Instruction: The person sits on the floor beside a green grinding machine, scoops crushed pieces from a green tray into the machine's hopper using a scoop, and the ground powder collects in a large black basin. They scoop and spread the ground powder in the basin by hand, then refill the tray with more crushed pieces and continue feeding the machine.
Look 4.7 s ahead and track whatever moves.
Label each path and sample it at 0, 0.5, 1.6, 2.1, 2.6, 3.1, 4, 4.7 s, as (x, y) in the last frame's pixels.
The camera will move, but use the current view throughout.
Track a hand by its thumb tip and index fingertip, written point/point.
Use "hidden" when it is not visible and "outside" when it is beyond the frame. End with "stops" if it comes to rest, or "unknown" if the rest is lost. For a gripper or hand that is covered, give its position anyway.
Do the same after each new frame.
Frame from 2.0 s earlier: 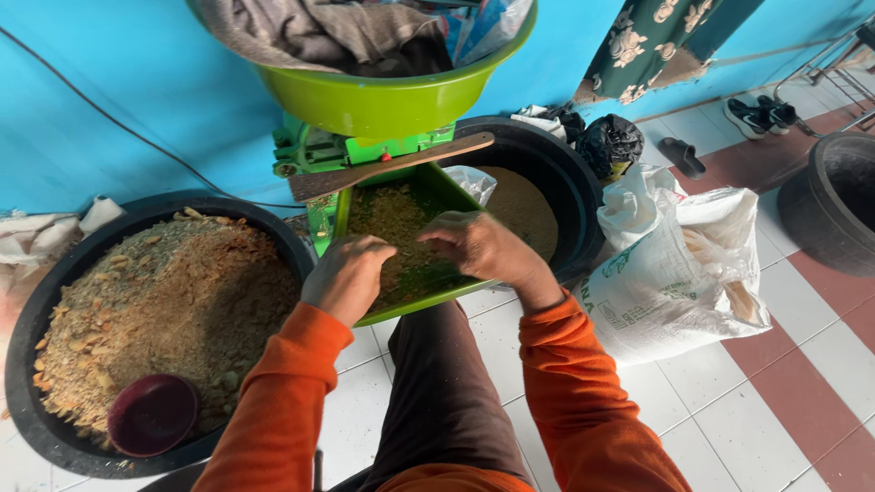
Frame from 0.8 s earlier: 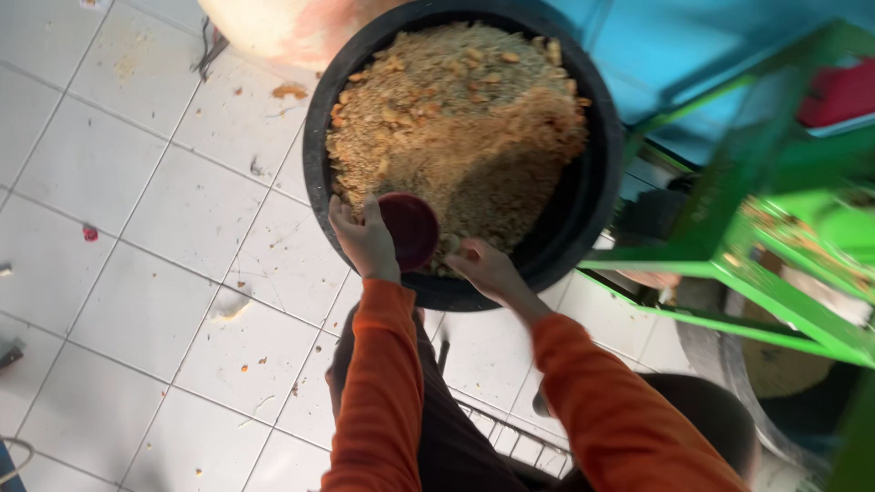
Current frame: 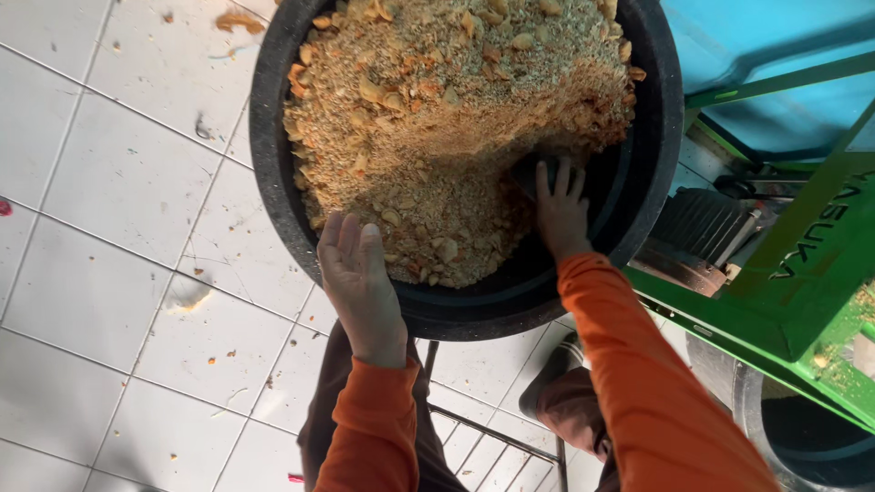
black bowl with maroon interior: (543, 175) (511, 211) (545, 174) (545, 168) (507, 205) (547, 173) (527, 186) (513, 220)
left hand: (367, 233)/(338, 214) (369, 227)/(340, 208) (396, 230)/(367, 209) (409, 232)/(383, 211) (416, 231)/(392, 211) (409, 234)/(390, 213) (413, 238)/(401, 215) (419, 222)/(401, 203)
right hand: (551, 196)/(547, 142) (494, 226)/(529, 186) (534, 202)/(539, 139) (539, 204)/(508, 156) (508, 228)/(511, 168) (507, 194)/(520, 149) (521, 201)/(519, 159) (513, 219)/(539, 171)

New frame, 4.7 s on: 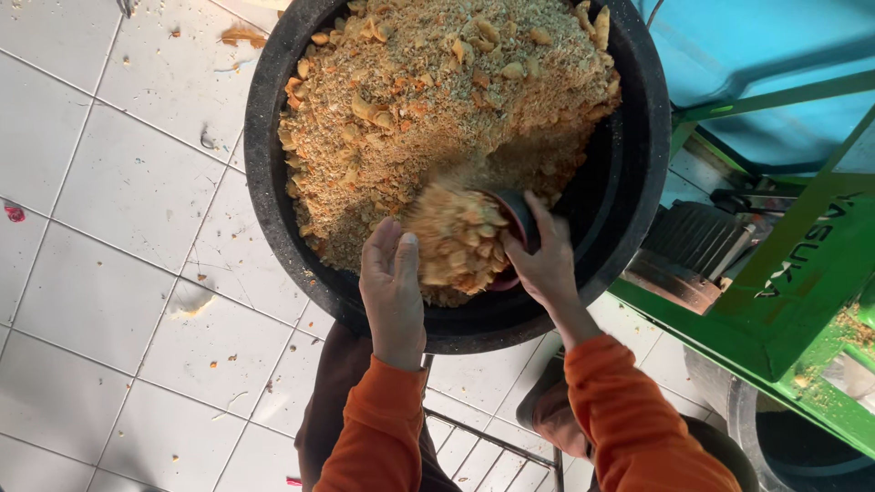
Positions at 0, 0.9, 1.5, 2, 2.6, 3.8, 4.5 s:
black bowl with maroon interior: (503, 235) (496, 207) (516, 217) (515, 225) (506, 259) outside outside
left hand: (407, 239)/(392, 218) (410, 249)/(400, 227) (414, 246)/(402, 226) (469, 233)/(434, 196) (527, 303)/(447, 225) unknown
right hand: (504, 234)/(529, 187) (492, 221)/(488, 183) (507, 218)/(501, 191) (560, 204)/(537, 186) (592, 256)/(538, 217) outside outside

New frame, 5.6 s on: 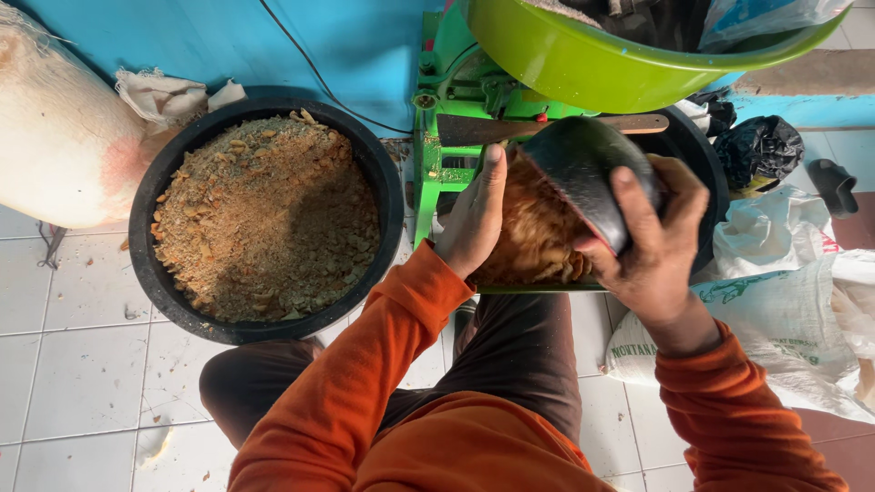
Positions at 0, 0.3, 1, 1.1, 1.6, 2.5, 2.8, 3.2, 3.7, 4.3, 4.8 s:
black bowl with maroon interior: (588, 184) (594, 189) (623, 192) (626, 203) (627, 194) (595, 197) (603, 191) (598, 195) (591, 190) (589, 189) (571, 174)
left hand: (492, 148)/(545, 137) (516, 176)/(513, 140) (516, 251)/(520, 223) (512, 248)/(517, 237) (512, 222)/(522, 220) (505, 244)/(521, 237) (506, 247)/(515, 243) (507, 244)/(512, 236) (468, 230)/(497, 214) (533, 226)/(574, 165) outside
right hand: (572, 243)/(626, 168) (583, 258)/(638, 188) (622, 285)/(688, 219) (624, 285)/(690, 217) (614, 263)/(674, 189) (585, 269)/(651, 204) (576, 262)/(643, 198) (562, 262)/(630, 197) (561, 256)/(633, 194) (568, 247)/(647, 194) (581, 207)/(628, 172)

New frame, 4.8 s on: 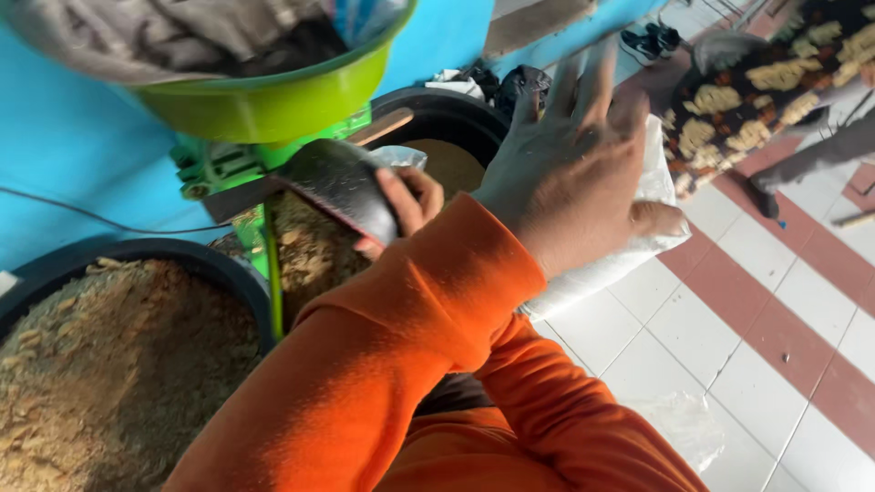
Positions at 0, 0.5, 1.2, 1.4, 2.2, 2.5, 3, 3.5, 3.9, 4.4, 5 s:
black bowl with maroon interior: (342, 190) (341, 190) (341, 192) (342, 193) (308, 210) (87, 347) (174, 352) (212, 365) (198, 362) (214, 348) (210, 357)
left hand: (688, 221)/(612, 175) (593, 230)/(569, 154) (648, 189)/(634, 108) (623, 198)/(595, 90) (90, 333)/(13, 317) (6, 450)/outside (60, 450)/(60, 474) (46, 470)/(54, 481) (50, 463)/(58, 476) (72, 452)/(80, 462) (77, 448)/(86, 455)
right hand: (364, 212)/(388, 164) (345, 246)/(381, 176) (350, 242)/(387, 173) (351, 245)/(384, 175) (335, 276)/(360, 200) (156, 410)/(128, 333) (163, 379)/(143, 347) (194, 388)/(197, 360) (178, 369)/(187, 336) (221, 371)/(189, 365) (220, 370)/(179, 360)

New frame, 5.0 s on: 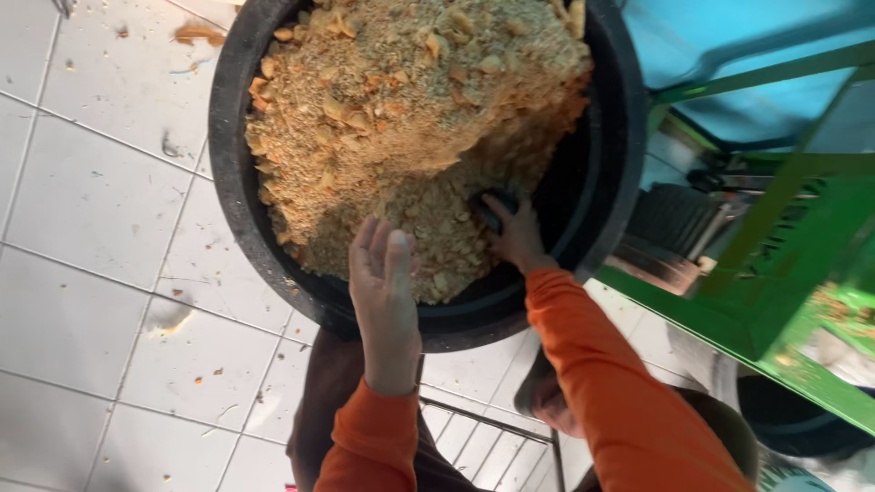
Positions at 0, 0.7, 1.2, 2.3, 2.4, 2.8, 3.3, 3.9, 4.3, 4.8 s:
black bowl with maroon interior: (495, 209) (493, 232) (501, 202) outside outside outside outside outside outside (561, 218)
left hand: (394, 238)/(374, 218) (383, 209)/(360, 190) (512, 272)/(496, 213) outside outside outside outside outside outside outside/(549, 473)
right hand: (484, 227)/(476, 177) (505, 237)/(516, 195) (592, 277)/(550, 241) outside outside outside outside outside outside outside

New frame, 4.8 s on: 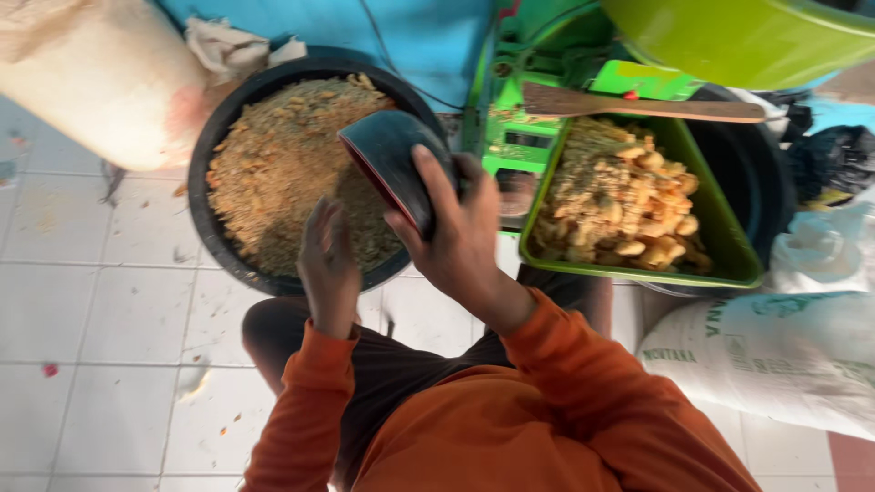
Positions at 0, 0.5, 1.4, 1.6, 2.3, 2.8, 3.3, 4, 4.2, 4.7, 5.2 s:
wooden spatula: (643, 107) (643, 107) (643, 107) (643, 107) (643, 107) (643, 107) (643, 107) (797, 154) (806, 162) (772, 173) (759, 173)
left hand: (340, 221)/(326, 198) (311, 275)/(288, 264) (350, 234)/(327, 205) (372, 212)/(352, 178) (477, 199)/(462, 149) (576, 218)/(580, 168) (604, 208)/(606, 157) (612, 219)/(610, 176) (618, 191)/(621, 152) (606, 156)/(595, 155) (594, 166)/(591, 158)
right hand: (396, 221)/(430, 159) (613, 159)/(608, 138) (650, 191)/(635, 158) (646, 196)/(638, 166) (648, 183)/(644, 171) (763, 213)/(763, 210) (757, 199)/(758, 181) outside (840, 206)/outside (779, 202)/(834, 213) (778, 222)/(828, 231)

